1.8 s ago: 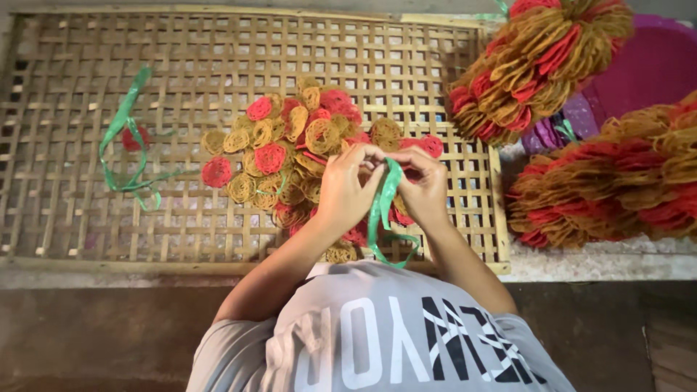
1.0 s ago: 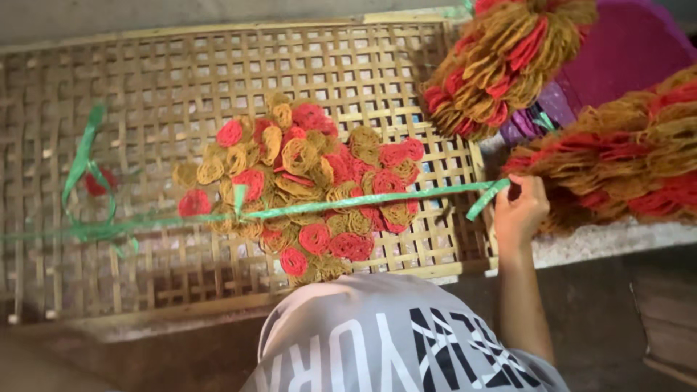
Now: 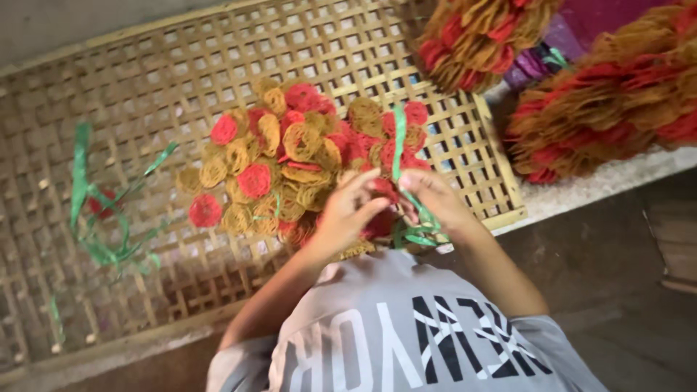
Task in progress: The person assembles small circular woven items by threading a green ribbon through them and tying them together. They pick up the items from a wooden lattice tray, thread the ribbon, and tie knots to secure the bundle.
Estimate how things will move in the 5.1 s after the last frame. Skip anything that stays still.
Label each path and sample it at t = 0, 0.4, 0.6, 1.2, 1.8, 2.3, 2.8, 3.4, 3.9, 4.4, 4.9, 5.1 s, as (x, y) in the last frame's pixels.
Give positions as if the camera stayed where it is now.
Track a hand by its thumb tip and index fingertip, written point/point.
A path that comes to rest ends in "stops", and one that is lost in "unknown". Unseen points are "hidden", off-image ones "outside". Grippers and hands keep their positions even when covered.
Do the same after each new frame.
long green plastic ribbon: (412, 201) (385, 188) (384, 174) (389, 220) (403, 222) (408, 220) (407, 221) (398, 213) (416, 208) (430, 196) (444, 203) (462, 189)
tan woven disc: (302, 142) (302, 142) (302, 142) (302, 142) (302, 142) (302, 142) (302, 142) (302, 142) (335, 164) (395, 184) (404, 199) (408, 197)
left hand: (384, 200)/(380, 181) (359, 169)/(373, 165) (319, 159)/(325, 156) (377, 215)/(381, 215) (392, 226)/(398, 214) (389, 218)/(389, 213) (388, 224)/(390, 209) (378, 215)/(383, 216) (332, 167)/(335, 145) (373, 204)/(391, 182) (388, 198)/(392, 195) (404, 199)/(407, 195)
right hand: (405, 181)/(403, 198) (415, 202)/(412, 210) (468, 193)/(454, 195) (381, 220)/(384, 202) (399, 223)/(412, 204) (397, 223)/(399, 214) (399, 217)/(400, 214) (389, 219)/(390, 216) (404, 201)/(405, 199) (396, 198)/(399, 193) (484, 207)/(481, 186) (524, 176)/(530, 151)

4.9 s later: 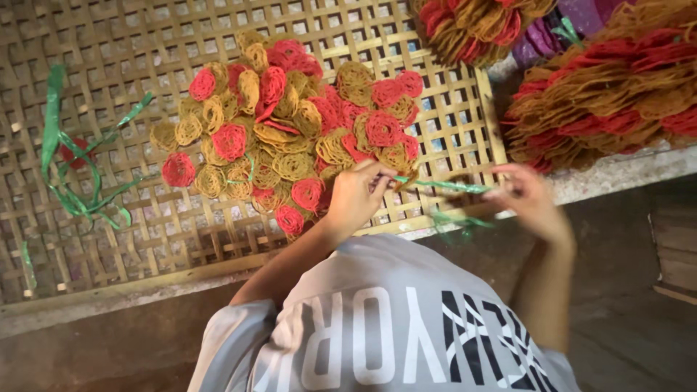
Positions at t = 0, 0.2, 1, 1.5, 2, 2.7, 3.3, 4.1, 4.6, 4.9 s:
long green plastic ribbon: (446, 186) (467, 173) (446, 190) (441, 177) (439, 176) (442, 177) (432, 178) (441, 186) (438, 173) (453, 176)
tan woven disc: (404, 180) (408, 177) (421, 194) hidden hidden hidden hidden hidden (430, 184) (430, 184)
tan woven disc: (334, 147) (334, 147) (343, 147) (374, 146) (395, 158) (386, 140) (410, 155) (423, 171) (430, 181) (430, 181)
left hand: (388, 177)/(393, 174) (405, 179)/(408, 175) (351, 170)/(360, 155) (363, 143)/(361, 146) (387, 154)/(382, 153) (377, 153)/(370, 132) (411, 174)/(410, 162) (428, 179)/(427, 177) (418, 167)/(420, 161) (403, 165)/(413, 149)
right hand: (488, 193)/(488, 171) (535, 164)/(545, 137) (429, 180)/(427, 177) (420, 169)/(418, 163) (416, 175)/(417, 169) (416, 173)/(417, 168) (417, 169)/(423, 165) (435, 189)/(449, 164) (441, 168)/(440, 164) (440, 165)/(443, 165)

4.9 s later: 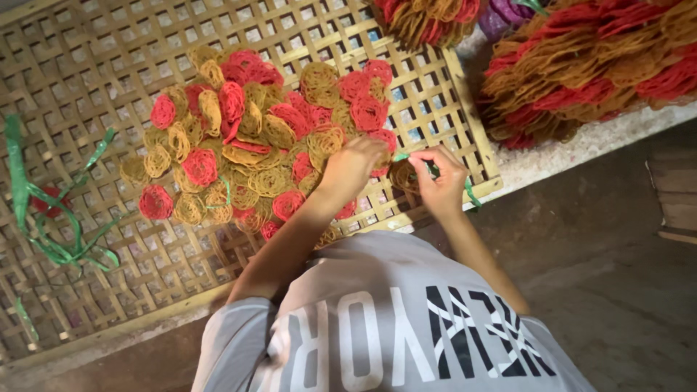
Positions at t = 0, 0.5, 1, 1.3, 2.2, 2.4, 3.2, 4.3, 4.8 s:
long green plastic ribbon: (427, 166) (416, 168) (412, 166) (412, 167) (408, 167) (406, 165) (398, 165) (402, 167) (409, 168)
tan woven disc: hidden (373, 144) (379, 153) (386, 157) (404, 174) (400, 176) hidden hidden hidden
tan woven disc: hidden hidden hidden hidden hidden hidden (350, 144) (373, 160) (387, 173)
left hand: (378, 159)/(386, 141) (365, 145)/(369, 135) (373, 159)/(373, 148) (373, 170)/(380, 151) (385, 164)/(388, 155) (384, 158)/(386, 148) (336, 144)/(339, 124) (360, 163)/(374, 142) (381, 172)/(384, 164)
right hand: (413, 156)/(415, 155) (400, 159)/(403, 157) (391, 160)/(396, 156) (388, 163)/(390, 157) (408, 174)/(408, 155) (394, 160)/(395, 156) (379, 159)/(381, 156) (379, 158)/(382, 152) (400, 167)/(398, 160)

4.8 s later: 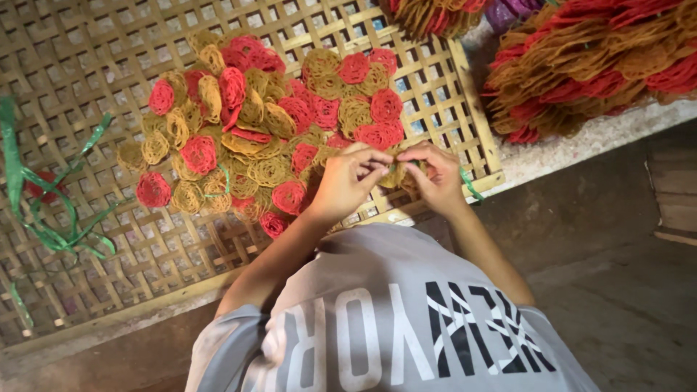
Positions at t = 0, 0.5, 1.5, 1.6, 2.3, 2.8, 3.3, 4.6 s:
long green plastic ribbon: (414, 167) (413, 167) (412, 171) (412, 171) (410, 173) (404, 173) (411, 174) (393, 148)
tan woven disc: (392, 171) (393, 168) (391, 168) (391, 168) (387, 170) (387, 174) (386, 174) (407, 171)
left hand: (385, 170)/(389, 162) (388, 174)/(389, 165) (378, 173)/(381, 161) (380, 177)/(383, 164) (373, 165)/(373, 149) (376, 178)/(383, 164) (379, 174)/(382, 169) (349, 126)/(351, 128)
right hand: (404, 166)/(404, 159) (402, 168)/(403, 162) (405, 171)/(408, 165) (404, 173)/(408, 166) (399, 176)/(405, 173) (395, 180)/(401, 171) (396, 188)/(396, 179) (418, 163)/(416, 165)

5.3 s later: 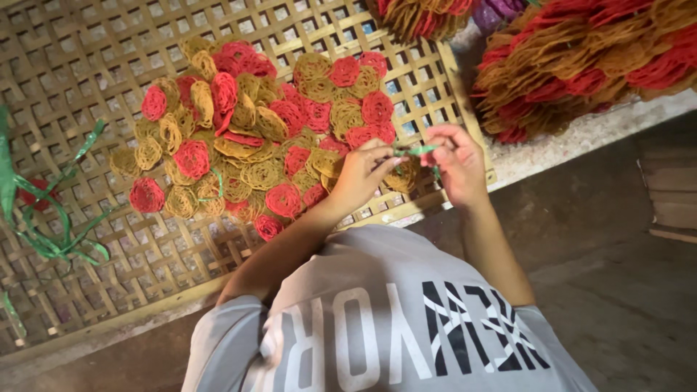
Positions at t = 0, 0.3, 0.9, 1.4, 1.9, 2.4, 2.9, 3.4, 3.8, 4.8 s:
long green plastic ribbon: (416, 151) (416, 152) (416, 155) (415, 159) (417, 150) (421, 130) (411, 153) (400, 161) (394, 156) (454, 158)
left hand: (399, 162)/(401, 158) (404, 161)/(407, 157) (395, 156)/(391, 145) (391, 143)/(401, 150) (365, 132)/(375, 123) (400, 143)/(403, 140) (405, 146)/(405, 140) (384, 118)/(388, 108) (351, 89)/(355, 78) (404, 187)/(420, 154)
right hand: (439, 152)/(433, 136) (417, 160)/(417, 138) (402, 152)/(401, 147) (410, 160)/(408, 155) (420, 154)/(414, 151) (431, 140)/(436, 108) (420, 143)/(417, 135) (422, 182)/(416, 181) (444, 211)/(440, 207) (508, 149)/(509, 148)

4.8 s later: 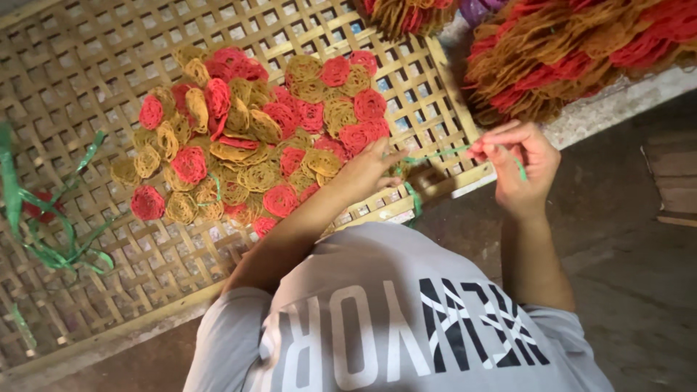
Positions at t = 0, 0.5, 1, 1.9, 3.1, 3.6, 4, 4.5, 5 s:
long green plastic ribbon: (441, 154) (479, 137) (562, 149) (543, 203) (404, 120) (295, 85) (259, 85) (235, 156) (155, 175)
tan woven disc: (264, 126) (264, 126) (264, 126) (264, 126) (230, 136) (272, 101) (342, 72) (360, 115) (360, 115)
left hand: (395, 185)/(409, 150) (387, 177)/(407, 150) (385, 175)/(403, 148) (382, 177)/(401, 149) (174, 92)/(201, 89) (193, 63)/(199, 87) (146, 89)/(150, 113) (187, 154)/(198, 168) outside
right hand: (492, 143)/(493, 142) (571, 107)/(576, 109) outside (669, 212)/(672, 211) (402, 163)/(396, 153) (294, 97)/(296, 95) (361, 80)/(364, 77) (271, 145)/(268, 72) (423, 131)/(417, 145)

